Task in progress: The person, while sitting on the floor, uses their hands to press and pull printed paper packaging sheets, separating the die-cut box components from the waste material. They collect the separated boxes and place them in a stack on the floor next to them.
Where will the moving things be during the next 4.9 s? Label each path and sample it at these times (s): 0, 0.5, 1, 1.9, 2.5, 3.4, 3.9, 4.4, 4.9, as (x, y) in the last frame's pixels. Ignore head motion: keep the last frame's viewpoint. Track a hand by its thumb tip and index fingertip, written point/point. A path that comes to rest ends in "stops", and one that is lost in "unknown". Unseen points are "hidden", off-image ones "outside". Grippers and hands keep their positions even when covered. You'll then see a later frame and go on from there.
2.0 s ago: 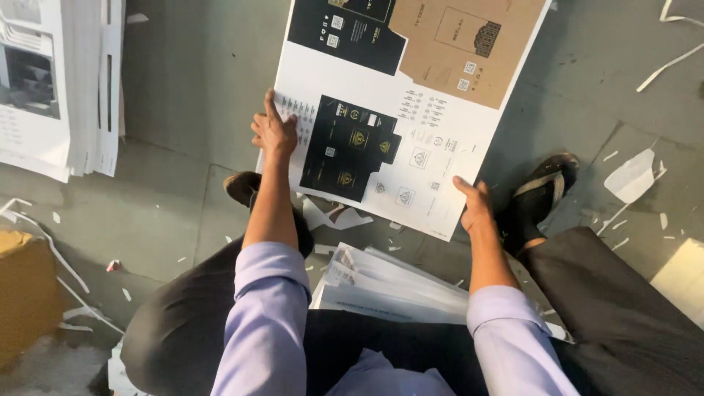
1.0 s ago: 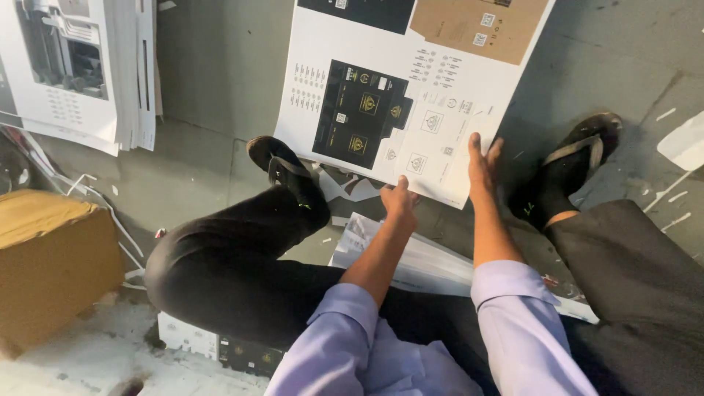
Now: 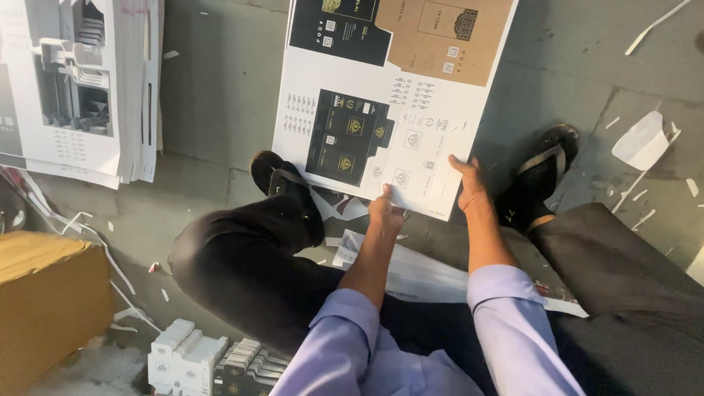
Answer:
bundle of printed die-cut sheets: (391, 77) (390, 74) (388, 89) (386, 91) (381, 96) (394, 89) (381, 70) stops
bundle of white box blanks: (418, 156) (418, 156) (418, 156) (428, 148) (425, 160) (395, 139) (274, 157) (251, 233) (239, 279)
left hand: (387, 182)/(384, 178) (437, 105)/(449, 88) (450, 97)/(461, 71) (449, 141)/(444, 112) (433, 146)/(442, 124) (349, 127)/(354, 122) (251, 143)/(227, 126) (238, 183)/(217, 169) (236, 289)/(232, 244)
right hand: (451, 156)/(449, 146) (451, 145)/(436, 143) (454, 153)/(450, 147) (467, 133)/(449, 131) (466, 121)/(458, 135) (467, 121)/(474, 132) (330, 170)/(351, 132) (311, 214)/(314, 185) (315, 226)/(318, 190)

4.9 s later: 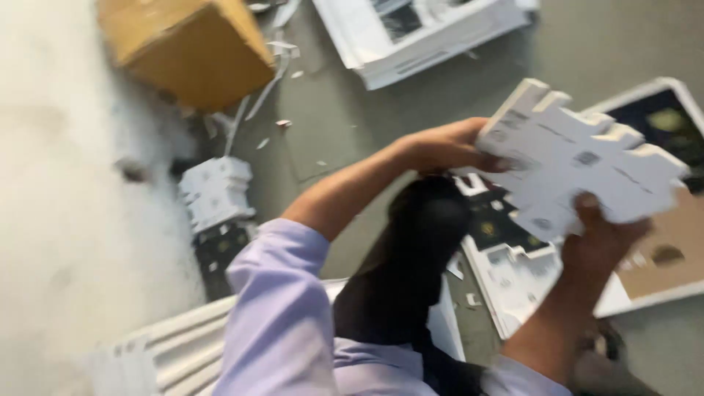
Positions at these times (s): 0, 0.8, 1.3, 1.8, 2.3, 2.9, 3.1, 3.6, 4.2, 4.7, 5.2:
bundle of printed die-cut sheets: (627, 236) (627, 236) (627, 236) (627, 236) (659, 180) (670, 202) (676, 208) (665, 210) (653, 214) (654, 206) (673, 212)
bundle of white box blanks: (577, 163) (257, 123) (246, 157) (232, 144) (271, 174) stops
bundle of black box blanks: (495, 220) (495, 220) (495, 220) (495, 220) (495, 220) (623, 202) (647, 206) (643, 209) (634, 207) (623, 202) (620, 211)
left hand: (509, 165)/(524, 138) (255, 155)/(237, 154) (244, 175)/(233, 180) (238, 180)/(225, 183) (435, 77)/(436, 63) (565, 200)/(586, 195) (596, 194)/(608, 186) (671, 199)/outside (671, 200)/outside (604, 212)/(617, 203) (608, 207)/(612, 203)
right hand: (577, 194)/(618, 177) (528, 177)/(523, 172) (499, 171)/(498, 168) (506, 213)/(507, 209) (564, 243)/(577, 245) (608, 225)/(605, 229) (601, 223)/(606, 227) (634, 228)/(626, 217) (655, 241)/(625, 213) (631, 232)/(613, 231) (653, 232)/(629, 239)

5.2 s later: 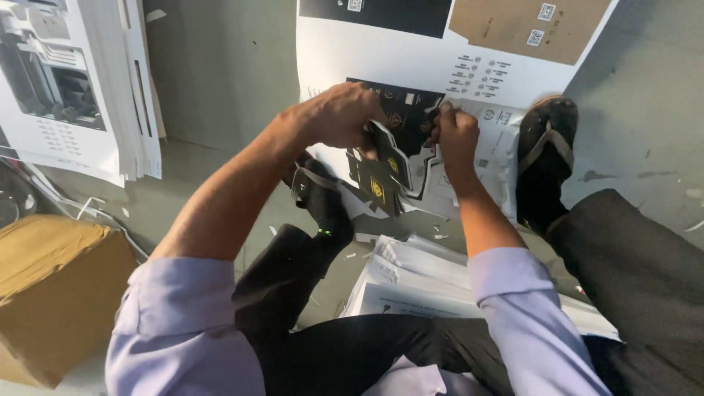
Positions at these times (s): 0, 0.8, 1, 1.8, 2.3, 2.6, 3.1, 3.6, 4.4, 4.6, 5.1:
bundle of printed die-cut sheets: (440, 66) (413, 58) (419, 59) (415, 60) (464, 33) stops
bundle of black box blanks: (380, 167) (366, 144) (362, 149) (335, 185) (395, 130) (367, 162) (381, 180) (383, 191) outside outside (236, 378)
left hand: (380, 151)/(380, 140) (328, 96)/(313, 65) (326, 83)/(270, 63) (342, 95)/(297, 75) (309, 117)/(331, 93) (342, 173)/(332, 160) (361, 189)/(355, 183) (366, 193)/(351, 190) outside outside outside
right hand: (444, 104)/(438, 123) (394, 139)/(392, 117) (391, 141)/(391, 119) (369, 190)/(367, 175) (442, 142)/(459, 125) (418, 153)/(426, 138) (421, 163)/(425, 150) (414, 167)/(419, 165) unknown

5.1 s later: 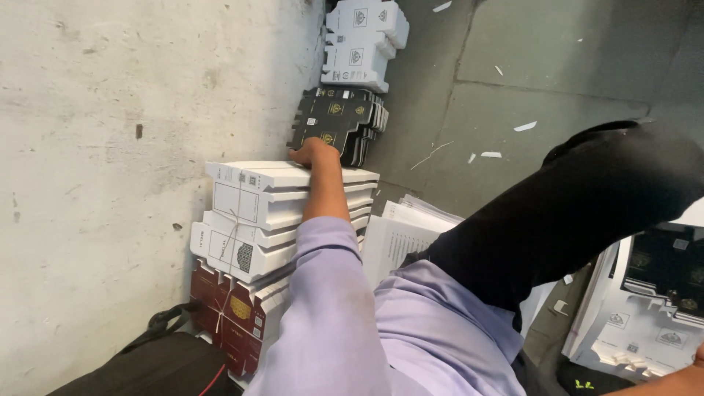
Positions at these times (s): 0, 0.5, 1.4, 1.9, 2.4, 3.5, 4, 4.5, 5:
bundle of printed die-cut sheets: (649, 291) (649, 291) outside outside outside outside outside outside outside
bundle of black box blanks: (336, 123) (325, 134) (358, 147) outside stops
left hand: (291, 148)/(299, 142) (289, 158)/(294, 159) (352, 134)/(363, 121) outside outside outside outside outside outside

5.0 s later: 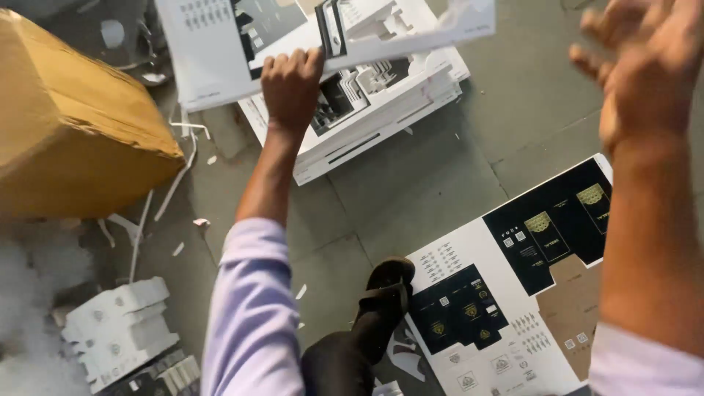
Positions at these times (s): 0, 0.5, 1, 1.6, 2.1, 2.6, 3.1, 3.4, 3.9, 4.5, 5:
bundle of printed die-cut sheets: (319, 27) (360, 32) (392, 35) stops
bundle of printed die-cut sheets: (517, 286) (517, 286) (517, 286) (682, 331) outside (671, 297) (658, 293) (655, 283) (614, 283) (622, 279) (649, 256)
bundle of white box blanks: (489, 369) (489, 369) (489, 369) (489, 369) (489, 369) (489, 369) (489, 369) (489, 369) (529, 343) (530, 338) (547, 342)
right hand: (589, 69)/(606, 42) (508, 329)/(513, 323) (554, 369)/(566, 365) (598, 379)/(623, 393) (630, 393)/(624, 369) (595, 375)/(576, 351) (596, 383)/(580, 354) (599, 381)/(582, 350) (620, 377)/(596, 359) (649, 372)/(626, 370) (669, 374)/(645, 374)

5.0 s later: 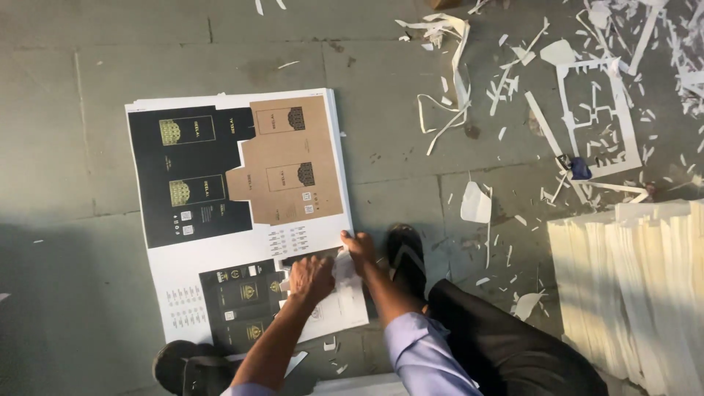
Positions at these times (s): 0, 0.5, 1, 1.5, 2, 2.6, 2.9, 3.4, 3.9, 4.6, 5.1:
bundle of printed die-cut sheets: (248, 220) (258, 251) (231, 248) stops
bundle of white box blanks: (327, 291) outside (170, 386) outside (242, 364) (232, 343) (231, 332) (230, 337) (232, 342) stops
left hand: (328, 275)/(330, 265) outside outside outside outside (196, 368)/(203, 361) (187, 352)/(208, 341) (195, 385)/(173, 373) (204, 381)/(200, 369) (203, 382)/(196, 374) (203, 382)/(197, 381)
right hand: (343, 233)/(346, 243) (333, 240)/(342, 247) (229, 367)/(213, 330) outside (247, 376)/(236, 366) (255, 318)/(249, 309) (258, 326)/(250, 322) (262, 327)/(251, 322) (247, 336)/(238, 334) stops

